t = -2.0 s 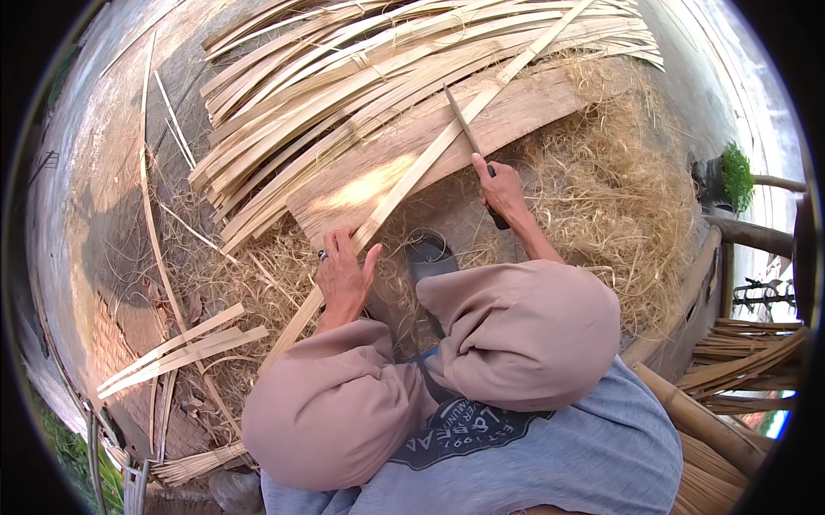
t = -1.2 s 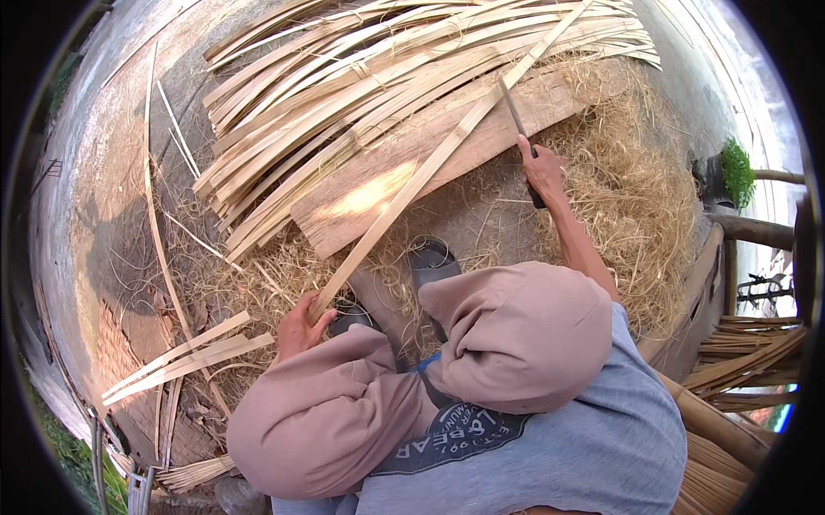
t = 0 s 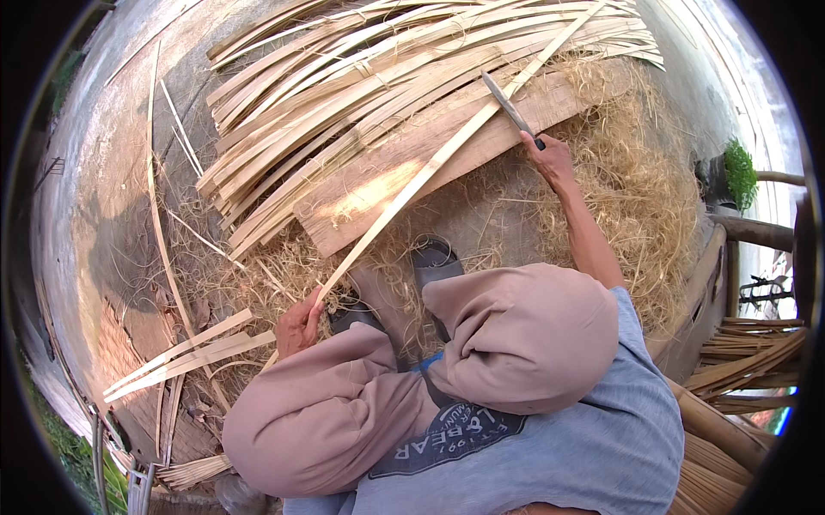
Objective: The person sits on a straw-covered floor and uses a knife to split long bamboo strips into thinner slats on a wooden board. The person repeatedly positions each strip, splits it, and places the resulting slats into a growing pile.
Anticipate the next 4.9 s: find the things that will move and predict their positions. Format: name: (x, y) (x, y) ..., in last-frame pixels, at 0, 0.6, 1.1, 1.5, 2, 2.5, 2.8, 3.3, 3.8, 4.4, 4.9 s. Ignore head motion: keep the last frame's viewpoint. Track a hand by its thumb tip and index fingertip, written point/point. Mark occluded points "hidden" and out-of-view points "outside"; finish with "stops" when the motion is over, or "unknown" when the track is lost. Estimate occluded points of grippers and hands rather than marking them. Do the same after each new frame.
black-handled knife: (522, 125) (406, 253) (515, 142) (453, 187) (423, 210) (431, 191) (450, 178) (473, 164) (466, 174) (514, 130) (477, 161)
long flat bamboo strip: (431, 169) (430, 178) (427, 172) (414, 182) (419, 176) (416, 180) (416, 177) (420, 183) (418, 184) (420, 179) (421, 187)
left hand: (319, 307)/(315, 291) (354, 265)/(346, 291) (322, 299)/(317, 325) (302, 318)/(300, 343) (350, 274)/(339, 259) (345, 285)/(334, 269) (349, 273)/(339, 259) (333, 303)/(327, 290) (330, 306)/(327, 295) (323, 295)/(325, 303) (322, 300)/(322, 291)
right hand: (521, 133)/(540, 154) (420, 262)/(447, 258) (512, 148)/(523, 175) (466, 200)/(494, 202) (440, 222)/(465, 226) (439, 209)/(464, 221) (451, 217)/(477, 228) (482, 183)/(500, 203) (475, 195)/(497, 206) (515, 140)/(531, 167) (486, 179)/(510, 194)

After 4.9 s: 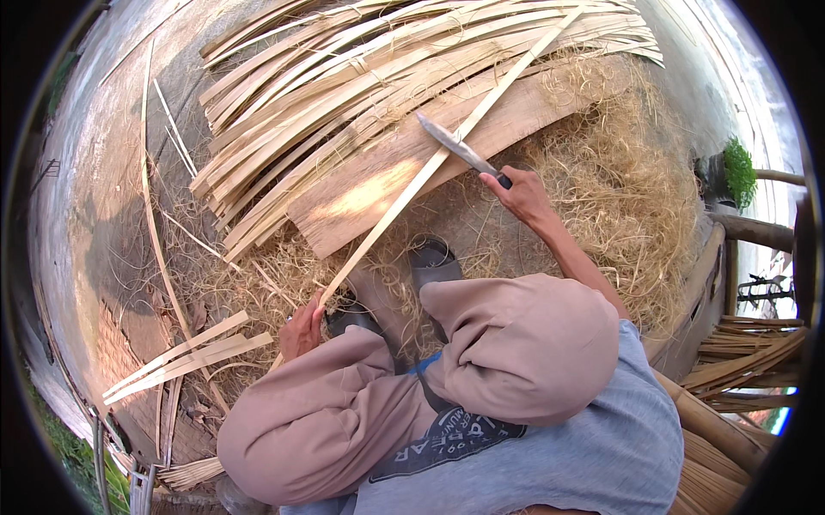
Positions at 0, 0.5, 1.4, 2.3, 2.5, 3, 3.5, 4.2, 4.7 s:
black-handled knife: (472, 158) (573, 115) (501, 139) (502, 146) (427, 206) (426, 228) (510, 135) (427, 217) (430, 196)
long flat bamboo strip: (415, 185) (400, 200) (398, 204) (409, 188) (399, 194) (405, 197) (401, 196) (404, 197) (392, 199)
left hand: (317, 302)/(317, 293) (292, 327)/(289, 318) (341, 281)/(329, 263) (340, 277)/(336, 267) (338, 278)/(336, 274) (339, 287)/(329, 270) (308, 333)/(298, 312) (359, 261)/(355, 251) (344, 269)/(342, 258)
right hand: (481, 176)/(505, 191) (564, 117)/(573, 148) (497, 150)/(513, 174) (503, 163)/(519, 182) (442, 222)/(470, 224) (445, 235)/(470, 233) (509, 148)/(525, 174) (436, 248)/(464, 245) (446, 214)/(474, 216)

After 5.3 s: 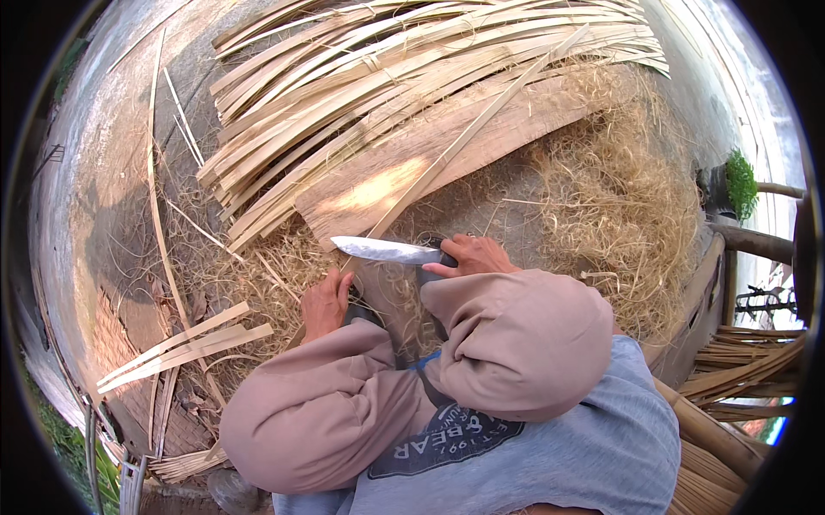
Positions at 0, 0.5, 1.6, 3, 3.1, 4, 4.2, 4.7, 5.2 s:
black-handled knife: (410, 255) (488, 140) (505, 143) (498, 146) (482, 174) (489, 139) (511, 140) (390, 265) (451, 181)
long flat bamboo strip: (405, 201) (396, 203) (394, 215) (385, 223) (378, 231) (376, 234) (377, 232) (368, 242) (375, 238)
left hand: (350, 276)/(336, 286) (337, 288)/(325, 298) (355, 278)/(343, 254) (329, 289)/(323, 276) (329, 294)/(323, 281) (326, 293)/(328, 282) (318, 298)/(320, 283) (344, 268)/(342, 276) (342, 266)/(344, 278)
right hand: (433, 249)/(459, 242) (481, 164)/(501, 183) (504, 150)/(516, 178) (504, 166)/(523, 182) (499, 179)/(520, 193) (497, 156)/(516, 177) (514, 158)/(530, 179) (411, 268)/(435, 260) (460, 199)/(483, 213)

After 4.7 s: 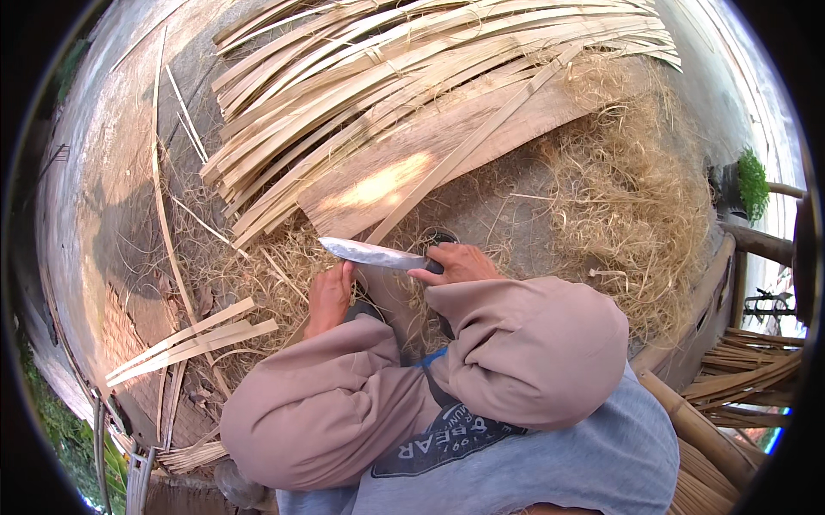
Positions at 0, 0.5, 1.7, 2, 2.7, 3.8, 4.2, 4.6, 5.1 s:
black-handled knife: (397, 260) (460, 176) (524, 137) (464, 192) (555, 121) (559, 136) (494, 168) (544, 123) (572, 119)
long flat bamboo strip: (375, 237) (383, 232) (354, 252) (353, 250) (359, 250) (375, 236) (368, 242) (366, 251) (373, 244)
left hand: (350, 263)/(349, 271) (349, 260)/(351, 272) (287, 315)/(291, 339) (342, 258)/(335, 282) (337, 273)/(326, 298) (375, 242)/(370, 234) (367, 247)/(361, 238) (369, 260)/(353, 273) (371, 252)/(357, 264)
right hand: (418, 264)/(443, 256) (469, 195)/(493, 209) (524, 143)/(540, 169) (482, 192)/(507, 207) (553, 126)/(557, 159) (541, 156)/(552, 179) (496, 191)/(516, 207) (544, 130)/(555, 159) (571, 126)/(581, 155)

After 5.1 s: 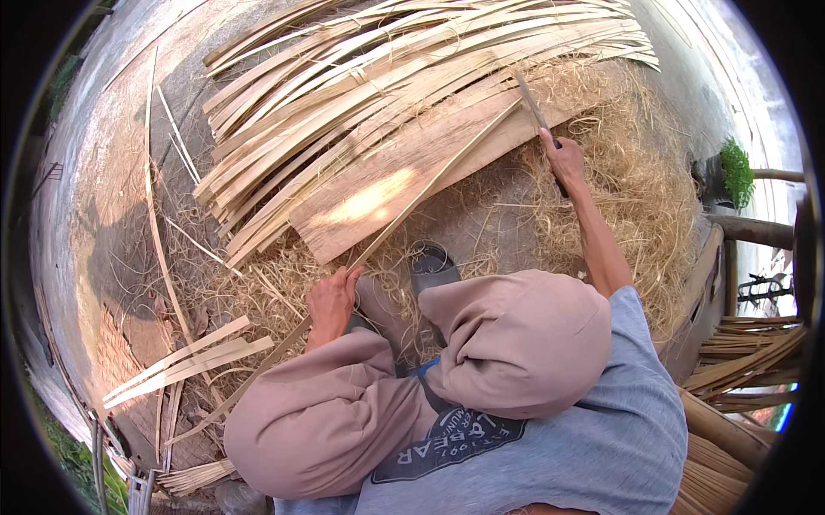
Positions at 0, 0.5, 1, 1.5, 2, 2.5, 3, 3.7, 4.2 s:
black-handled knife: (541, 124) (517, 135) (497, 159) (443, 214) (533, 153) (390, 271) (475, 159) (513, 141) (383, 245)
long flat bamboo strip: (358, 263) (351, 266) (350, 263) (353, 259) (357, 265) (360, 260) (353, 266) (336, 288) (351, 258)
left hand: (357, 271)/(344, 283) (352, 275)/(340, 289) (348, 275)/(339, 256) (352, 268)/(347, 259) (349, 275)/(345, 267) (357, 280)/(345, 287) (353, 276)/(339, 288) (289, 348)/(273, 340) (344, 279)/(329, 290)
right hand: (541, 131)/(553, 158) (518, 148)/(530, 173) (494, 171)/(493, 196) (454, 239)/(475, 240) (531, 167)/(541, 192) (405, 285)/(432, 278) (483, 180)/(506, 191) (514, 152)/(533, 171) (402, 262)/(426, 253)

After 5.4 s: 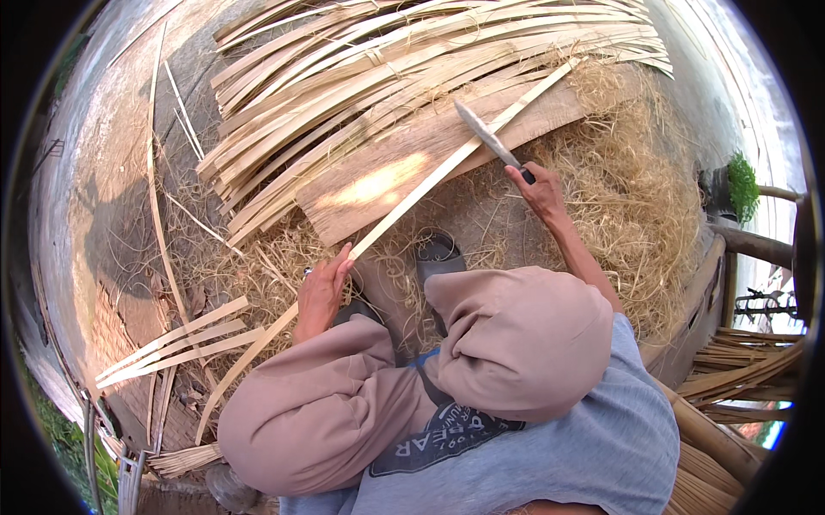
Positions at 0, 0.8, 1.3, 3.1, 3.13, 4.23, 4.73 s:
black-handled knife: (500, 151) (541, 124) (569, 131) stops
long flat bamboo strip: (369, 239) (361, 238) (255, 271) (250, 296) (250, 296) (246, 298) (261, 307)
left hand: (349, 265)/(347, 247) (332, 277)/(327, 261) (213, 336)/(205, 312) (203, 368)/(221, 360) (211, 361)/(232, 354) (182, 352)/(191, 326) (157, 368)/(152, 338)
right hand: (508, 169)/(527, 184) (540, 129)/(549, 158) (462, 124)/(467, 86) (429, 220)/(457, 214) (424, 222)/(450, 216) (589, 121)/(604, 140) (638, 138)/(647, 154)

